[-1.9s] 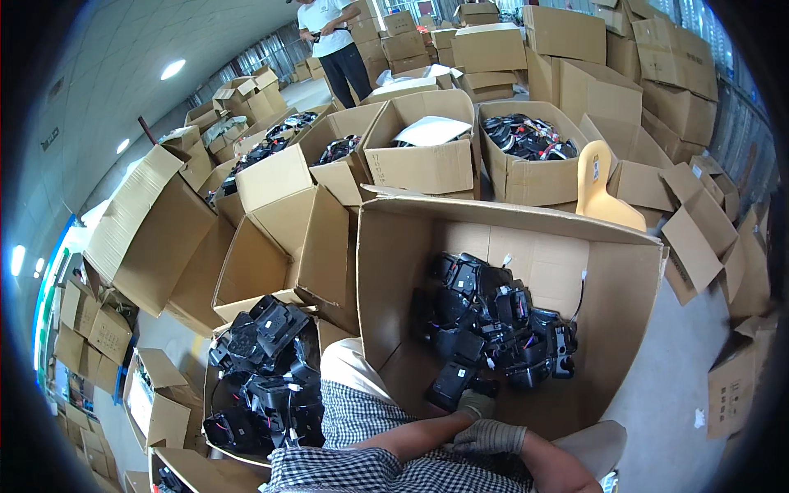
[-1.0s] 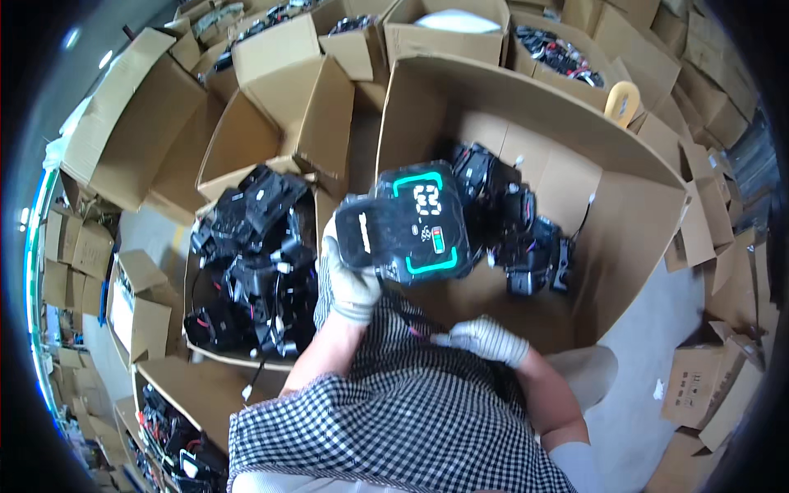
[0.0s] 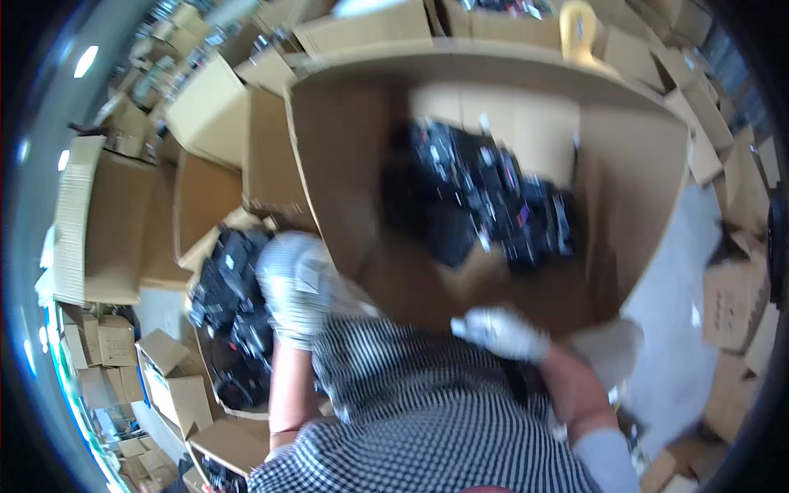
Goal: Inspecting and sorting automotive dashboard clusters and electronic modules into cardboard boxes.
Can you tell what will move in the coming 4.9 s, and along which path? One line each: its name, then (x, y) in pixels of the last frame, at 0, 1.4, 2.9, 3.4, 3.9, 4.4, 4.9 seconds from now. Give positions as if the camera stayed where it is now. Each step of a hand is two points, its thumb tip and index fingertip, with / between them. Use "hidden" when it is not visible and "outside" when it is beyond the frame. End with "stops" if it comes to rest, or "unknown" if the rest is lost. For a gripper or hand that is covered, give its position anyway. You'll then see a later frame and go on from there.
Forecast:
black dashboard cluster with digital display: hidden (461, 289) (356, 249) (270, 307) (260, 350) hidden hidden
test cable with white connector: (459, 327) (483, 307) (462, 356) (469, 344) (460, 340) (472, 327) (515, 263)
left hand: (318, 268)/(314, 253) (468, 318)/(473, 316) (347, 291)/(334, 254) (262, 347)/(263, 321) (250, 341)/(246, 335) (471, 256)/(481, 242) (466, 217)/(465, 212)
right hand: (458, 331)/(471, 334) (493, 307)/(493, 305) (472, 361)/(487, 360) (469, 346)/(479, 353) (462, 342)/(474, 344) (477, 327)/(484, 335) (518, 268)/(507, 282)

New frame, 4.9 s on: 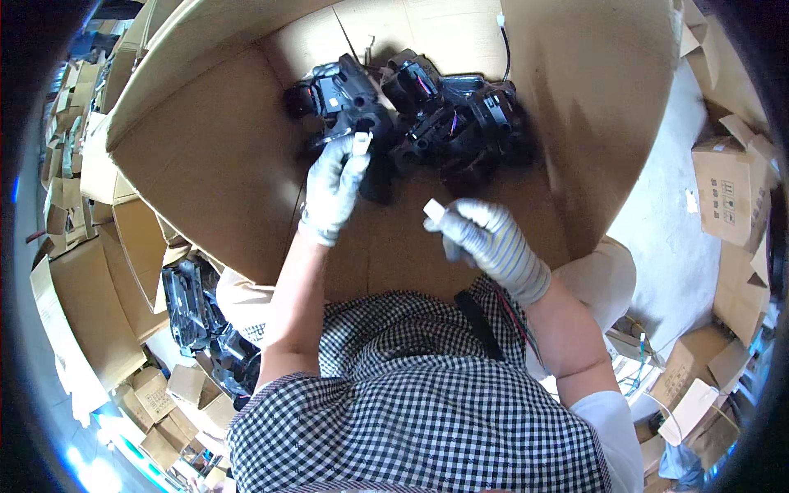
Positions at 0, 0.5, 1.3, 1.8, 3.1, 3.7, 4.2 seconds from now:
black dashboard cluster with digital display: (374, 150) (417, 208) (401, 227) (344, 205) (253, 282) (199, 295) (190, 303)
test cable with white connector: (435, 211) (414, 282) (415, 355) (402, 356) (395, 340) (400, 334) (407, 290)
left hand: (366, 158)/(366, 149) (393, 294)/(398, 295) (427, 267)/(414, 251) (279, 283)/(297, 253) (225, 358)/(225, 328) (210, 309)/(195, 305) (363, 109)/(358, 97)
right hand: (438, 221)/(433, 237) (423, 291)/(434, 282) (412, 365)/(421, 352) (405, 363)/(417, 351) (403, 347)/(422, 338) (401, 339)/(423, 331) (410, 295)/(428, 297)

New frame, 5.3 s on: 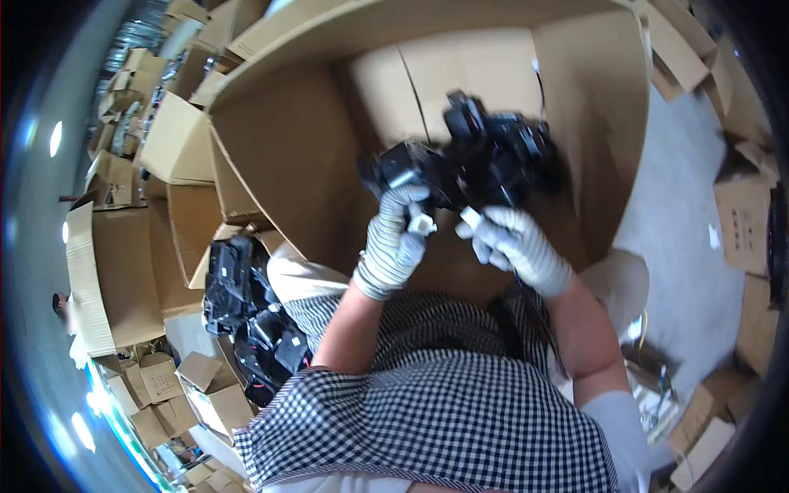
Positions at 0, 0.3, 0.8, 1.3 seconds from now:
black dashboard cluster with digital display: (413, 173) (459, 215) (421, 258) (422, 258)
test cable with white connector: (471, 218) (464, 253) (463, 308) (446, 326)
left hand: (433, 236)/(424, 196) (445, 267)/(454, 258) (444, 298)/(448, 302) (448, 275)/(447, 272)
right hand: (479, 226)/(465, 237) (471, 261)/(471, 257) (473, 308)/(474, 309) (457, 325)/(464, 320)

